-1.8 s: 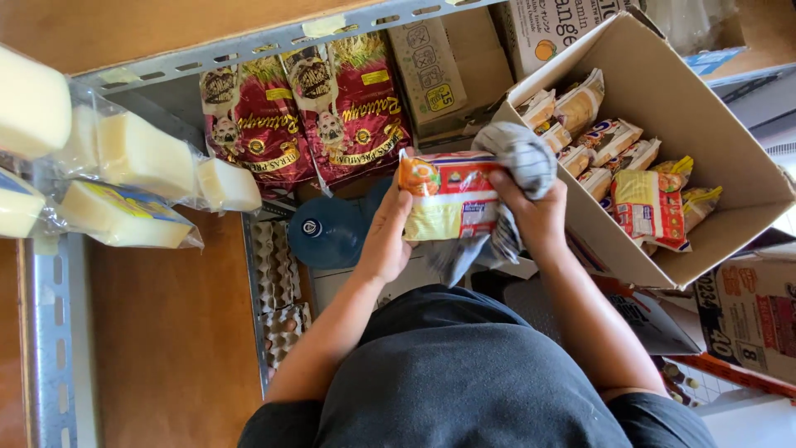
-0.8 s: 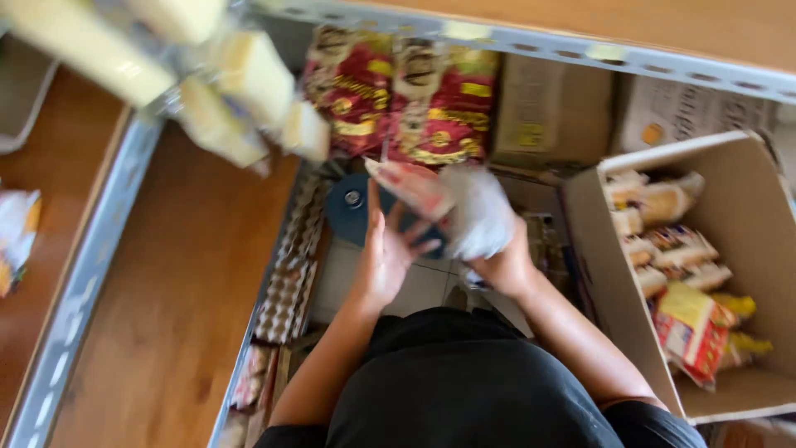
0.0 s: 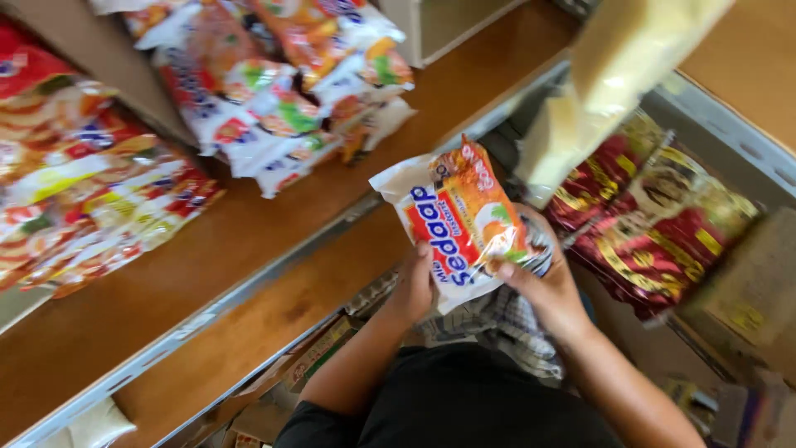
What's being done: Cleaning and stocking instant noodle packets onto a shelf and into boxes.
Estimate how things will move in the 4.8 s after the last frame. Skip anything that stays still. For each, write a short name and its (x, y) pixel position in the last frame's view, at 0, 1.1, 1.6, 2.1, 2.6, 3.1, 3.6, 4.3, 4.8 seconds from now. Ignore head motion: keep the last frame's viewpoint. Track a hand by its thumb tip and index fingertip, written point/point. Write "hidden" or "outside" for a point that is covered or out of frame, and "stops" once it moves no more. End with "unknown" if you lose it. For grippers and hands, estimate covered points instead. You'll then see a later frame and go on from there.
checkered cloth: (512, 305) (427, 103) (373, 70) (469, 39) (532, 113) (436, 67) (397, 51) (463, 188) outside
Mie Sedaap noodle packet: (454, 224) (319, 11) outside (372, 29) (412, 144) (321, 28) outside hidden hidden
left hand: (421, 244)/(447, 231) (352, 156)/(318, 116) (337, 155)/(320, 124) (284, 179)/(316, 131) (378, 193)/(383, 150) (316, 72)/(333, 35) (325, 138)/(287, 94) (420, 173)/(398, 136) outside
right hand: (501, 266)/(512, 210) (371, 69)/outside (339, 91)/(307, 1) outside (516, 84)/(530, 54) (403, 91)/(397, 28) (373, 70)/outside (425, 198)/(460, 103) outside

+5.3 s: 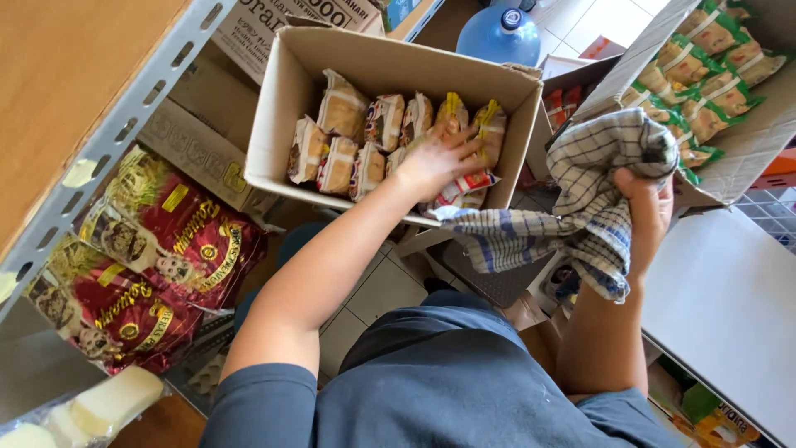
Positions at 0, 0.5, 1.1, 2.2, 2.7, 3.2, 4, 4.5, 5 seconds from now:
checkered cloth: (595, 193) (463, 172) (308, 270) (351, 275) (183, 337) outside outside outside outside
Mie Sedaap noodle packet: (463, 187) (355, 197) (326, 309) (252, 322) (175, 431) outside outside outside outside
left hand: (444, 164)/(486, 155) (312, 194)/(370, 148) (304, 253)/(338, 231) (208, 349)/(207, 296) (207, 393)/(189, 366) outside outside outside outside
right hand: (628, 173)/(635, 146) (478, 177)/(483, 130) (336, 270)/(270, 251) (322, 231)/(318, 235) (215, 351)/(163, 357) outside outside outside outside

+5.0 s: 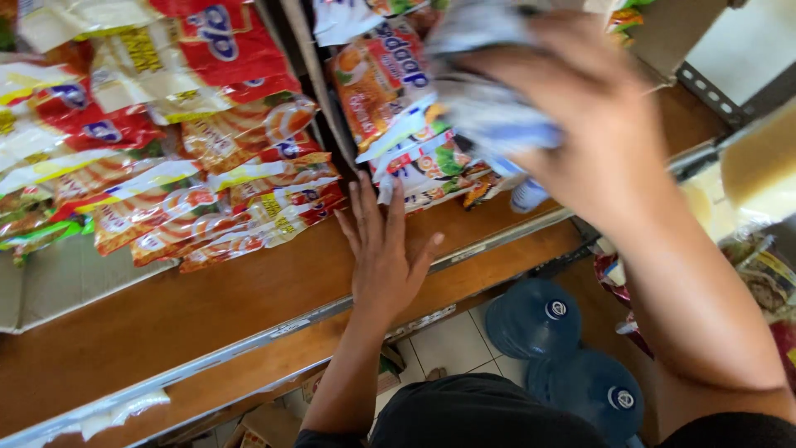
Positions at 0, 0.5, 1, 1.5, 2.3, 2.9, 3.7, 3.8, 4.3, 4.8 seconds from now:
checkered cloth: (491, 93) (675, 371) outside outside outside outside outside outside outside outside
left hand: (439, 235)/(395, 179) (546, 325)/(550, 287) (647, 439)/(651, 436) outside outside outside outside outside outside outside
right hand: (487, 123)/(487, 71) (703, 372)/(704, 352) outside outside outside outside outside outside outside outside

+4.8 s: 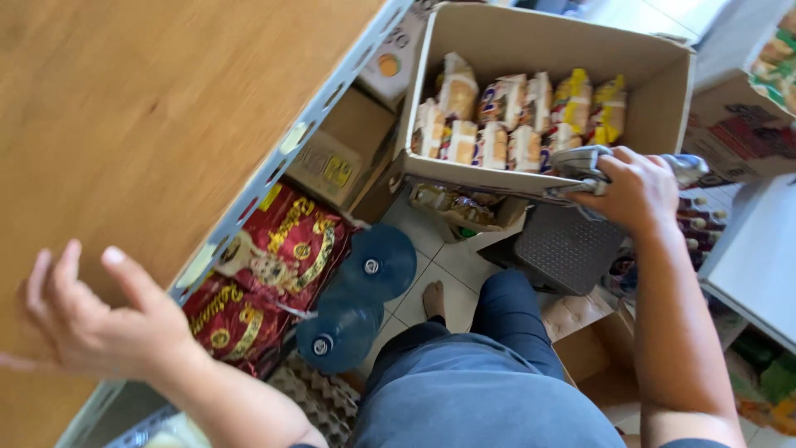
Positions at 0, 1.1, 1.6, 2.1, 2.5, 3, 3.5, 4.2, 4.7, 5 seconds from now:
checkered cloth: (597, 168) (610, 148) (603, 138) (605, 140) (607, 132) (611, 133) (607, 129) (612, 146) (611, 150) (734, 71)
Sukses's Isi 2 noodle packet: (458, 88) (458, 88) (458, 88) (458, 88) (458, 88) (458, 88) (458, 88) (458, 88) (458, 88) (443, 74)
left hand: (109, 279)/(93, 265) (90, 267)/(85, 286) unknown
right hand: (568, 198)/(601, 169) (572, 181)/(608, 160) (563, 170)/(597, 140) (566, 175)/(599, 146) (572, 169)/(611, 143) (583, 166)/(626, 148) (576, 160)/(619, 141) (578, 179)/(617, 154) (620, 169)/(620, 149) outside

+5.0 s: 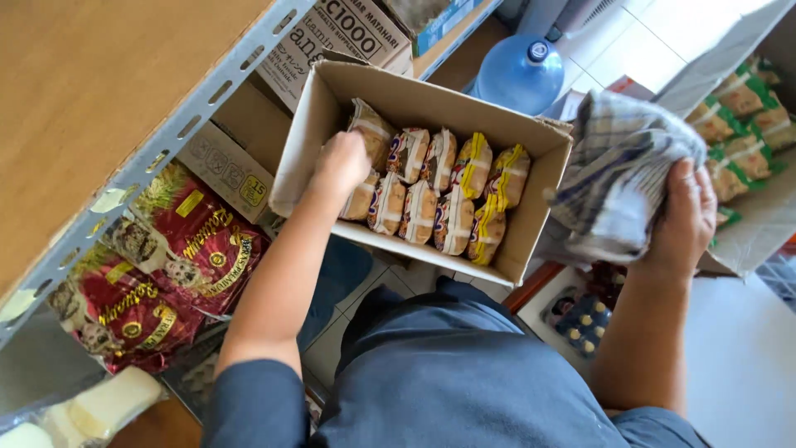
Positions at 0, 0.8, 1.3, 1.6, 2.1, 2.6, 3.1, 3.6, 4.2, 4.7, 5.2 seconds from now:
checkered cloth: (619, 174) (597, 173) (502, 187) (496, 220) (417, 335) (437, 273) (373, 351) (468, 290) (414, 248) (555, 251) (589, 234)
Sukses's Isi 2 noodle packet: (369, 132) (391, 145) (454, 224) (490, 277) (373, 262) (412, 343) (377, 261) (403, 274) (383, 306) (246, 136) (245, 87)
left hand: (361, 159)/(357, 156) (384, 147)/(373, 156) (438, 286)/(434, 286) (437, 271)/(436, 278) (367, 276)/(362, 212) (412, 317)/(442, 277) (367, 287)/(379, 243) (355, 267)/(370, 233) (370, 320)/(386, 249) (276, 138)/(175, 67) (332, 84)/(284, 60)
right hand: (690, 162)/(673, 148) (649, 165)/(632, 158) (463, 254)/(505, 189) (520, 291)/(534, 209) (415, 345)/(412, 332) (441, 293)/(431, 256) (395, 365)/(378, 348) (446, 297)/(443, 247) (399, 313)/(397, 277) (563, 267)/(559, 246) (605, 244)/(602, 228)

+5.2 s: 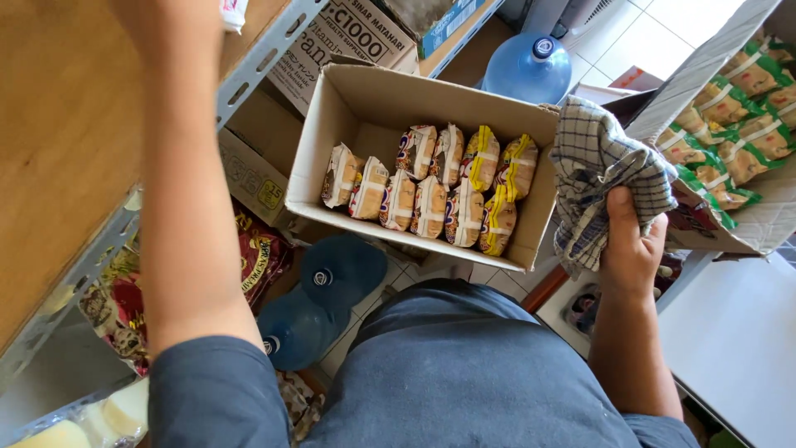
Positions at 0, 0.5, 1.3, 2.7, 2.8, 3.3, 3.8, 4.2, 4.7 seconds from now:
checkered cloth: (603, 180) (571, 170) (494, 158) (417, 321) (436, 301) (450, 263) (491, 259) (520, 230) (453, 243)
Sukses's Isi 2 noodle packet: (233, 12) (229, 31) (229, 31) (229, 31) (229, 31) (229, 31) (229, 31) (229, 31) hidden
Sukses's Isi 2 noodle packet: (417, 151) (423, 148) (416, 144) (433, 220) (416, 299) (423, 271) (434, 259) (457, 255) (412, 245)
left hand: (326, 17)/outside (429, 155)/(404, 152) (367, 174)/(366, 150) (405, 286)/(434, 236) (413, 294)/(434, 242) (416, 270)/(392, 197) (393, 260)/(439, 242) (455, 321)/(410, 226) (424, 274)/(399, 220)
right hand: (620, 190)/(617, 174) (589, 183)/(579, 163) (484, 211)/(477, 162) (423, 339)/(418, 319) (418, 326)/(404, 305) (441, 293)/(440, 260) (489, 286)/(492, 225) (488, 268)/(506, 217) (430, 295)/(438, 240)

